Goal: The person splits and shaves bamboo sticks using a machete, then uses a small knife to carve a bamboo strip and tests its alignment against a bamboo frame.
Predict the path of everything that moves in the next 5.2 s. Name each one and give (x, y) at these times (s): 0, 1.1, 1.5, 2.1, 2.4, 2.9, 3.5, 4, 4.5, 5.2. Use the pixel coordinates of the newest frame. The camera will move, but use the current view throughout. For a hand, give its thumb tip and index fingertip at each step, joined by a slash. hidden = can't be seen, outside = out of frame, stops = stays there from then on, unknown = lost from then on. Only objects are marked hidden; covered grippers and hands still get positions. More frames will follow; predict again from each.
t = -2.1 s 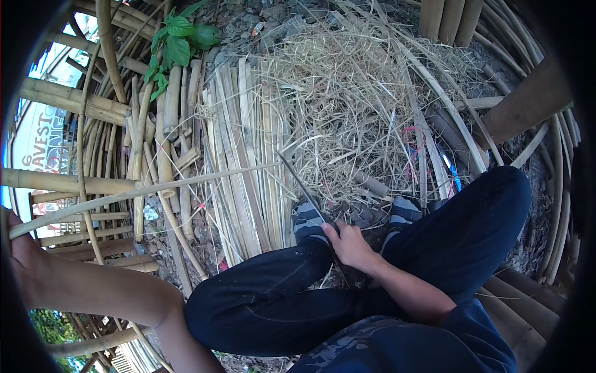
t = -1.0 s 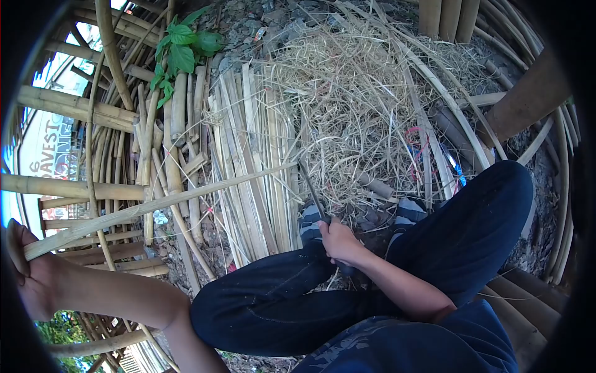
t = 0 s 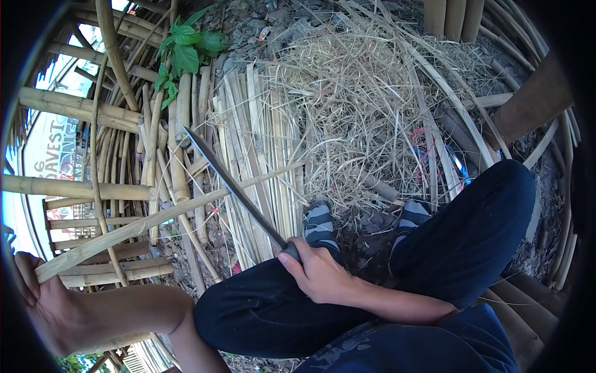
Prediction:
long thin bamboo strip: (158, 218) (160, 214) (162, 211) (162, 215) (162, 208) (159, 207) (157, 206) (151, 213) (85, 242) (70, 305)
machete with dark handle: (246, 201) (246, 201) (256, 201) (294, 197) (242, 199) (252, 198) (321, 203) (322, 207) (314, 208) (173, 248)
right hand: (286, 253)/(293, 249) (293, 245)/(303, 240) (297, 242)/(306, 237) (308, 228)/(317, 227) (289, 239)/(301, 234) (295, 237)/(307, 233) (328, 224)/(337, 233) (327, 224)/(334, 236) (321, 223)/(324, 236) (233, 330)/(245, 304)

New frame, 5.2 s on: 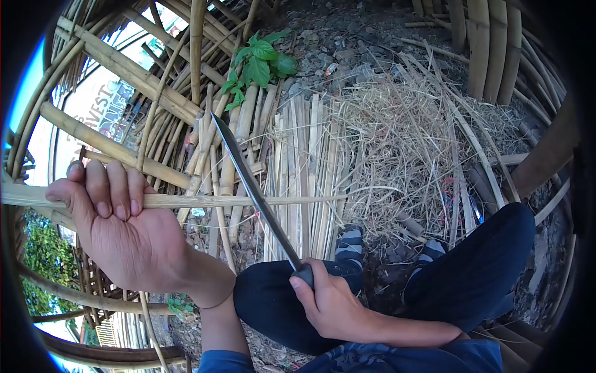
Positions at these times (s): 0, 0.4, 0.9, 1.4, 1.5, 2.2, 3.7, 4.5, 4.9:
long thin bamboo strip: (168, 200) (162, 204) (179, 193) (200, 192) (201, 191) (88, 159) (56, 84) (36, 112) (226, 168)
machete with dark handle: (262, 205) (277, 205) (253, 198) (287, 202) (309, 203) (316, 196) (329, 111) (364, 75) (374, 105)
left hand: (55, 192)/(78, 178) (57, 189)/(78, 177) (59, 182)/(83, 178) (62, 176)/(84, 174) (61, 175)/(83, 175) (50, 173)/(72, 125) unknown
right hand: (292, 285)/(303, 269) (306, 275)/(319, 266) (296, 276)/(307, 265) (324, 259)/(332, 256) (336, 252)/(343, 250) (326, 254)/(333, 252) (314, 198)/(330, 180) (368, 159)/(372, 162) (382, 195)/(379, 190)

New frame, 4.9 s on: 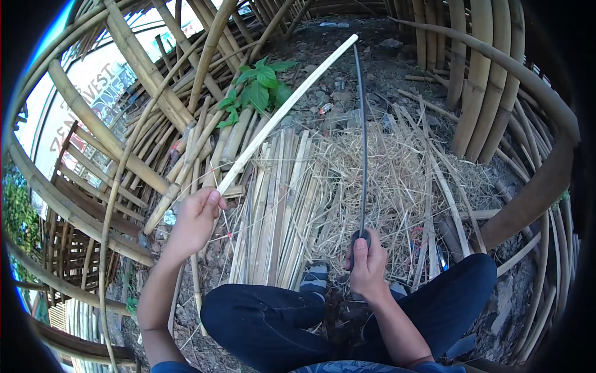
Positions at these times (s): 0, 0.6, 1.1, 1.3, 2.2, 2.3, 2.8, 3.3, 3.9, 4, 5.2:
long thin bamboo strip: (222, 189) (263, 237) (233, 229) (263, 241) (205, 222) (215, 229) (277, 251) (267, 242) (266, 241) (254, 243) (290, 234)
machete with dark handle: (364, 159) (280, 222) (335, 158) (310, 202) (419, 152) (395, 144) (317, 223) (364, 184) (398, 197) (423, 170) (328, 215)
left hand: (216, 189)/(220, 207) (243, 245)/(238, 266) (208, 247)/(208, 268) (237, 252)/(232, 274) (179, 260)/(182, 283) (188, 257)/(192, 279) (244, 263)/(231, 291) (228, 267)/(216, 294) (219, 273)/(214, 298) (211, 275)/(206, 301) (262, 248)/(255, 254)
right hand: (358, 238)/(354, 233) (338, 259)/(362, 243) (392, 221)/(402, 222) (343, 258)/(365, 247) (435, 196)/(440, 209) (421, 205)/(427, 211) (342, 273)/(366, 255) (379, 245)/(401, 235) (388, 241)/(408, 234) (402, 226)/(418, 223) (339, 265)/(362, 256)

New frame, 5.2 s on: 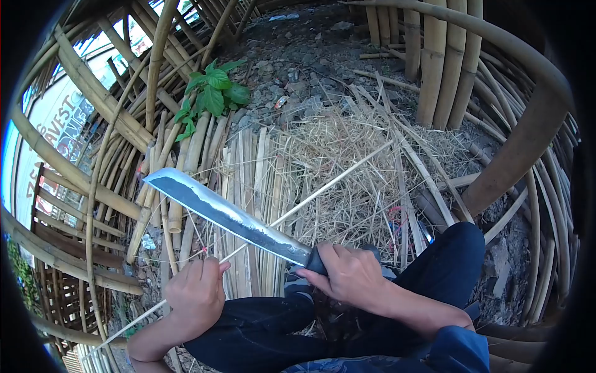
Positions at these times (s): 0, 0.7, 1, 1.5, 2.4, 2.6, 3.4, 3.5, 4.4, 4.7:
long thin bamboo strip: (244, 246) (232, 240) (230, 242) (195, 251) (234, 184) (290, 187) (320, 205) (322, 204) (313, 192) (315, 190)
machete with dark handle: (253, 231) (249, 232) (257, 230) (339, 172) (358, 176) (356, 196) (353, 207) stops
small blue-handled knife: (429, 239) (429, 239) (429, 239) (429, 239) (429, 239) (429, 239) (429, 239) (424, 234) (419, 160) (400, 140)
left hand: (219, 267)/(212, 274) (204, 266)/(199, 273) (198, 271)/(192, 278) (155, 290)/(154, 298) (230, 189)/(232, 205) (282, 194)/(282, 211) (312, 207)/(309, 226) (314, 206)/(311, 225) (306, 194)/(307, 218) (307, 191)/(308, 217)
right hand: (304, 271)/(329, 256) (304, 278)/(327, 257) (317, 267)/(340, 248) (364, 213)/(380, 219) (361, 204)/(375, 202) (357, 218)/(368, 215) (428, 239)/(430, 238) (429, 238)/(431, 236) (430, 137)/(416, 155) (387, 105)/(383, 129)

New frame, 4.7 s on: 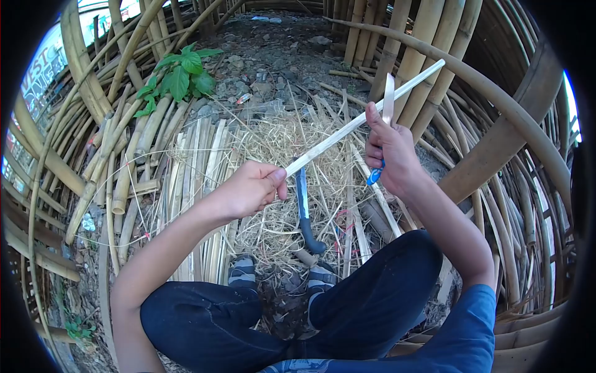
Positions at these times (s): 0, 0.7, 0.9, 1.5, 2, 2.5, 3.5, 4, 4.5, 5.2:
long thin bamboo strip: (291, 171) (286, 175) (293, 181) (281, 182) (258, 172) (269, 162) (272, 163) (278, 166) (273, 162) (275, 167)
small blue-handled knife: (385, 131) (389, 94) (384, 88) (381, 89) (357, 106) (254, 168) (322, 110) (263, 171) (275, 157) (267, 178)
left hand: (283, 170)/(280, 196) (221, 162)/(246, 181) (206, 157)/(226, 161) (239, 197)/(248, 203) (244, 187)/(248, 202) (254, 179)/(259, 194) (245, 186)/(251, 206) (257, 185)/(266, 203) (251, 183)/(258, 201) (251, 194)/(252, 207)
right hand: (370, 107)/(360, 127) (382, 78)/(378, 90) (375, 78)/(374, 89) (374, 77)/(372, 89) (367, 94)/(356, 108) (262, 179)/(266, 197) (327, 115)/(327, 135) (268, 181)/(270, 198) (290, 158)/(293, 176) (262, 199)/(285, 191)

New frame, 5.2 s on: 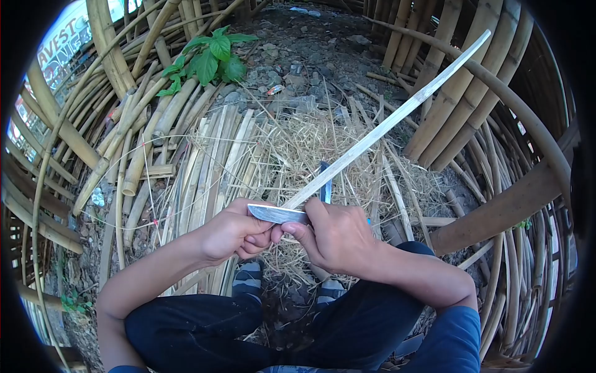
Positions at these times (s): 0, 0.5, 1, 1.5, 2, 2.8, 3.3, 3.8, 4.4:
long thin bamboo strip: (307, 193) (302, 180) (312, 180) (307, 190) (312, 190) (297, 184) (311, 197) (306, 184) (308, 179)
small blue-handled knife: (300, 217) (322, 193) (372, 152) (410, 130) (314, 200) (356, 154) (301, 217) (326, 187) (364, 157)
left hand: (275, 221)/(274, 237) (272, 201)/(268, 235) (267, 209)/(263, 241) (259, 223)/(253, 249) (270, 215)/(265, 241) (256, 212)/(248, 242) (270, 219)/(262, 246) (264, 214)/(256, 243) (259, 214)/(250, 244)
right hand: (288, 229)/(315, 221) (306, 204)/(338, 200) (362, 159)/(378, 173) (406, 135)/(408, 158) (306, 209)/(328, 211) (349, 163)/(363, 178) (297, 221)/(321, 223) (317, 196)/(340, 202) (358, 161)/(372, 178)

